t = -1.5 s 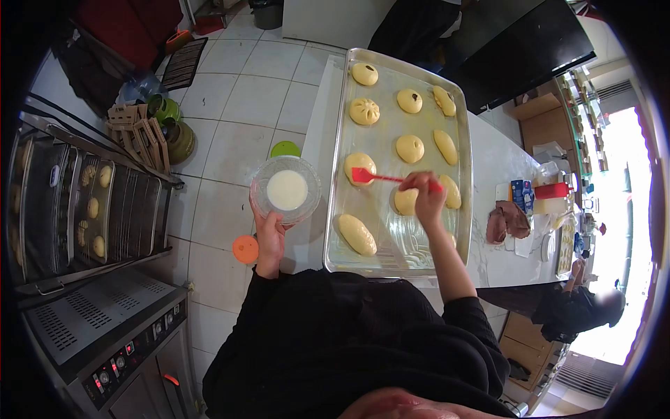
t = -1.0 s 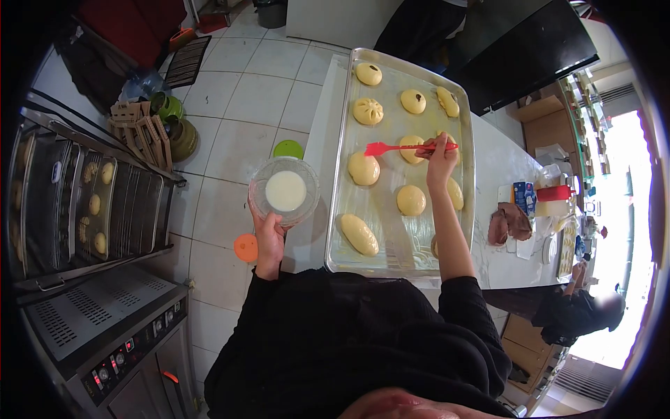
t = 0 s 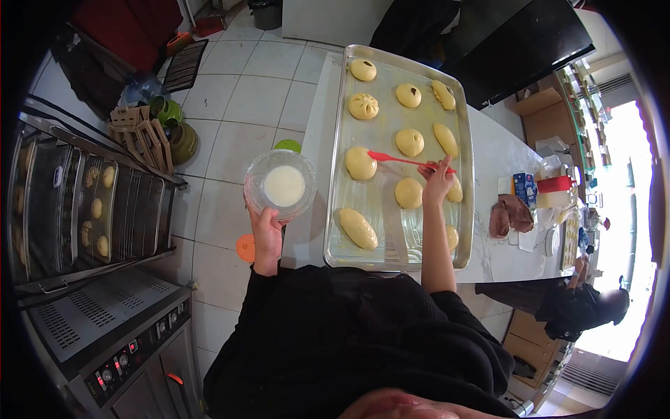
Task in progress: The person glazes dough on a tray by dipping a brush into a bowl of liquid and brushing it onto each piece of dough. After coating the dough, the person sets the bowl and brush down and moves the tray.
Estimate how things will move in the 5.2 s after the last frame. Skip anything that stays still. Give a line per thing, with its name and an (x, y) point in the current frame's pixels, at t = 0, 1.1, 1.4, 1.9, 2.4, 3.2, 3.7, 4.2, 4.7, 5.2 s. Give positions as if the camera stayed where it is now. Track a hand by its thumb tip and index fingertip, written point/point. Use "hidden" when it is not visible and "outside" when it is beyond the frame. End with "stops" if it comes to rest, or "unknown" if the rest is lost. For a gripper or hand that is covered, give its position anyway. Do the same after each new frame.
clear glass bowl: (282, 184) (342, 182) (371, 168) (376, 158) (361, 157) (327, 163) (326, 163) (324, 166) (361, 157) (404, 155)
red silicone pastry brush: (409, 162) (441, 159) (431, 174) (452, 153) (451, 156) (450, 161) (440, 154) (456, 133) (463, 119) (462, 144)
left hand: (274, 212)/(251, 181) (328, 204)/(314, 162) (358, 187)/(350, 145) (362, 175)/(354, 137) (350, 176)/(336, 139) (314, 186)/(301, 153) (313, 187)/(300, 154) (312, 191)/(297, 155) (350, 178)/(333, 139) (395, 173)/(379, 135)
right hand: (451, 157)/(437, 164) (484, 184)/(474, 176) (464, 165)/(447, 172) (491, 157)/(477, 158) (482, 158)/(469, 161) (462, 168)/(458, 171) (458, 159)/(451, 164) (478, 127)/(465, 133) (504, 109)/(481, 117) (489, 122)/(470, 138)

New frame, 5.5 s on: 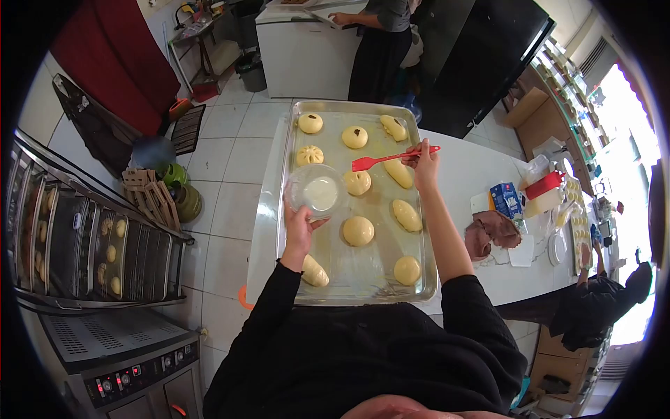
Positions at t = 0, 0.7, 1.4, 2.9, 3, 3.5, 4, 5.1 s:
clear glass bowl: (317, 192) (279, 218) (261, 233) (259, 240) (264, 238) (307, 229) (364, 216) (334, 212)
red silicone pastry brush: (395, 156) (394, 157) (408, 171) (379, 161) (388, 157) (410, 169) (417, 212) (432, 163)
left hand: (309, 211)/(292, 184) (277, 241)/(253, 217) (262, 258)/(237, 236) (261, 265)/(235, 242) (264, 263)/(238, 239) (303, 251)/(280, 224) (355, 237)/(336, 203) (326, 235)/(316, 209)
right hand: (427, 139)/(414, 149) (419, 140)/(407, 151) (428, 159)/(418, 167) (397, 136)/(389, 152) (405, 137)/(396, 150) (435, 152)/(422, 162) (437, 192)/(424, 207) (451, 152)/(438, 160)

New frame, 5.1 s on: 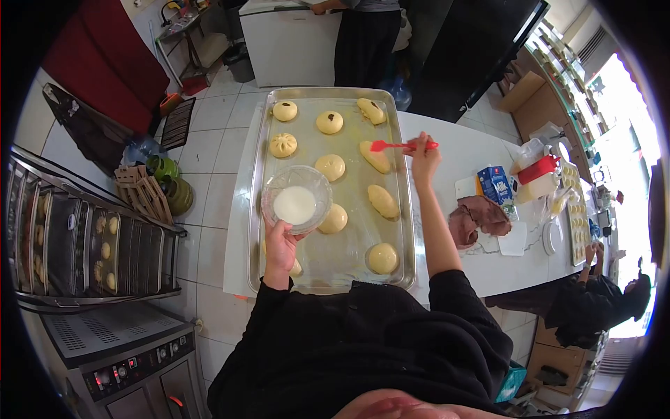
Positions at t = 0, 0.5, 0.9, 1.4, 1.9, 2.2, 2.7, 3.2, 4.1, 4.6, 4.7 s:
clear glass bowl: (296, 200) (278, 204) (278, 205) (279, 203) (276, 202) (266, 201) (258, 204) (255, 206) (260, 208) (248, 176) (241, 170)
red silicone pastry brush: (404, 146) (409, 161) (397, 164) (395, 157) (396, 140) (418, 149) (408, 152) (401, 163) (338, 167) (289, 148) (296, 134)
left hand: (287, 223)/(280, 198) (272, 229)/(255, 202) (268, 228)/(259, 205) (270, 227)/(259, 202) (267, 227)/(255, 202) (261, 226)/(243, 201) (253, 228)/(237, 206) (250, 230)/(235, 206) (255, 229)/(236, 201) (240, 193)/(229, 170) (234, 187)/(221, 166)
right hand: (424, 133)/(412, 141) (420, 145)/(415, 157) (409, 152)/(405, 163) (410, 146)/(404, 154) (422, 127)/(412, 137) (441, 131)/(431, 143) (433, 137)/(421, 148) (421, 151)/(412, 161) (383, 137)/(368, 157) (324, 119)/(312, 140) (334, 111)/(319, 129)

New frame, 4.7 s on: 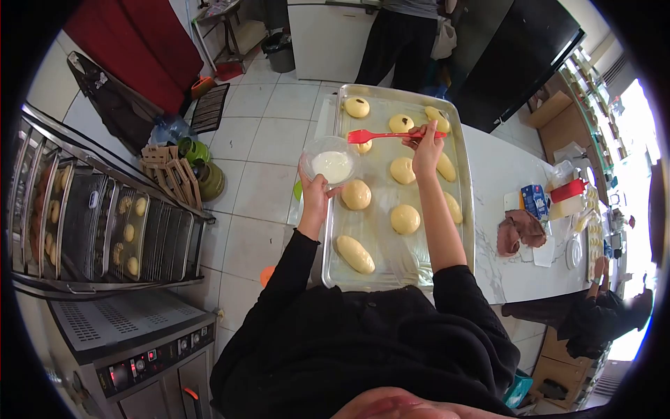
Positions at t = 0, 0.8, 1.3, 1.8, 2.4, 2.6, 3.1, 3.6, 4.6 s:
clear glass bowl: (331, 162) (292, 159) (297, 162) (309, 166) (308, 168) (301, 166) (289, 164) (284, 163) (292, 166)
red silicone pastry brush: (396, 135) (379, 144) (397, 151) (364, 158) (387, 128) (380, 127) (366, 118) (401, 129) (382, 152)
left hand: (325, 179)/(305, 154) (288, 177)/(269, 158) (295, 180)/(277, 160) (308, 185)/(290, 161) (304, 186)/(286, 160) (296, 185)/(278, 160) (285, 183)/(268, 159) (281, 184)/(263, 159) (288, 186)/(271, 160)
right hand: (436, 120)/(419, 134) (404, 137)/(392, 142) (406, 153)/(403, 157) (399, 157)/(384, 167) (424, 116)/(411, 127) (404, 106)/(397, 120) (384, 94)/(377, 109) (425, 107)/(415, 119) (393, 151)/(391, 156)

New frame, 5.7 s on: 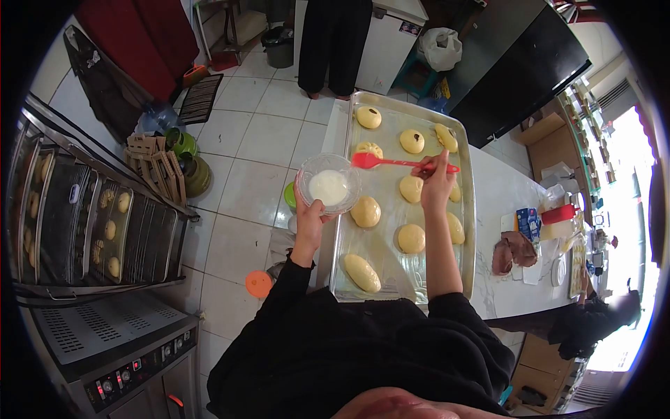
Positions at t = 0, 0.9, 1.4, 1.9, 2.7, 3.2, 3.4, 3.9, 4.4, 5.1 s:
clear glass bowl: (329, 184) (316, 180) (307, 179) (285, 192) (260, 362) (209, 410) (182, 408) (127, 333) (107, 197) (226, 50)
red silicone pastry brush: (404, 163) (396, 139) (386, 145) (409, 174) (406, 264) (295, 320) (224, 336) (220, 277) (187, 181) (302, 133)
left hand: (322, 206)/(302, 172) (310, 200)/(290, 171) (301, 201)/(281, 171) (281, 215)/(256, 186) (275, 382)/(241, 370) outside outside/(177, 414) (134, 351)/(121, 337) (102, 213)/(97, 198) (211, 55)/(220, 46)
right hand: (448, 152)/(430, 165) (423, 120)/(410, 134) (405, 126)/(393, 141) (413, 173)/(410, 177) (454, 258)/(439, 259) (347, 309)/(327, 310) (259, 328)/(244, 326) (255, 278)/(241, 274) (223, 172)/(210, 173) (318, 151)/(311, 141)

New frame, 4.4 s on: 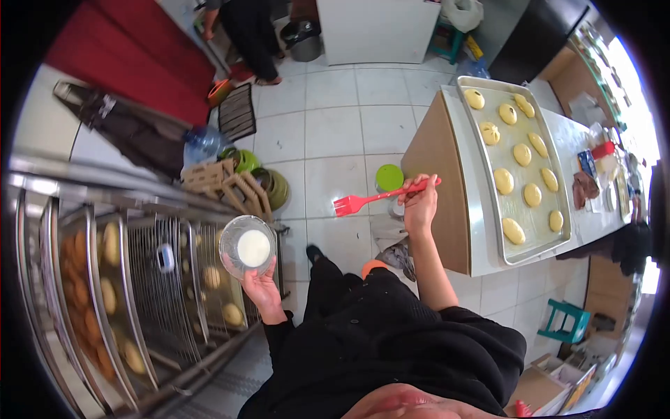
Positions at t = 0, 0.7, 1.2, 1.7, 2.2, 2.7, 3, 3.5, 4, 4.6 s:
clear glass bowl: (248, 247) (319, 46) (410, 10) (475, 22) (525, 64) (548, 81) (555, 94) (559, 101) (557, 98) (553, 93)
red silicone pastry brush: (386, 195) (454, 125) (454, 17) (489, 21) (534, 97) (546, 116) (549, 100) (547, 97) (549, 86) (554, 100)
left hand: (254, 269)/(227, 254) (308, 53)/(305, 44) (398, 9)/(401, 5) (463, 15)/(475, 17) (517, 53)/(528, 60) (542, 71)/(551, 77) (550, 82)/(557, 91) (554, 89)/(561, 99) (553, 87)/(562, 100) (548, 83)/(559, 96)
right hand: (439, 176)/(419, 180) (488, 143)/(475, 134) (482, 23)/(473, 22) (500, 24)/(494, 26) (547, 107)/(542, 105) (554, 123)/(549, 124) (548, 93)/(545, 98) (543, 90)/(542, 92) (553, 79)/(548, 83) (562, 102)/(557, 102)

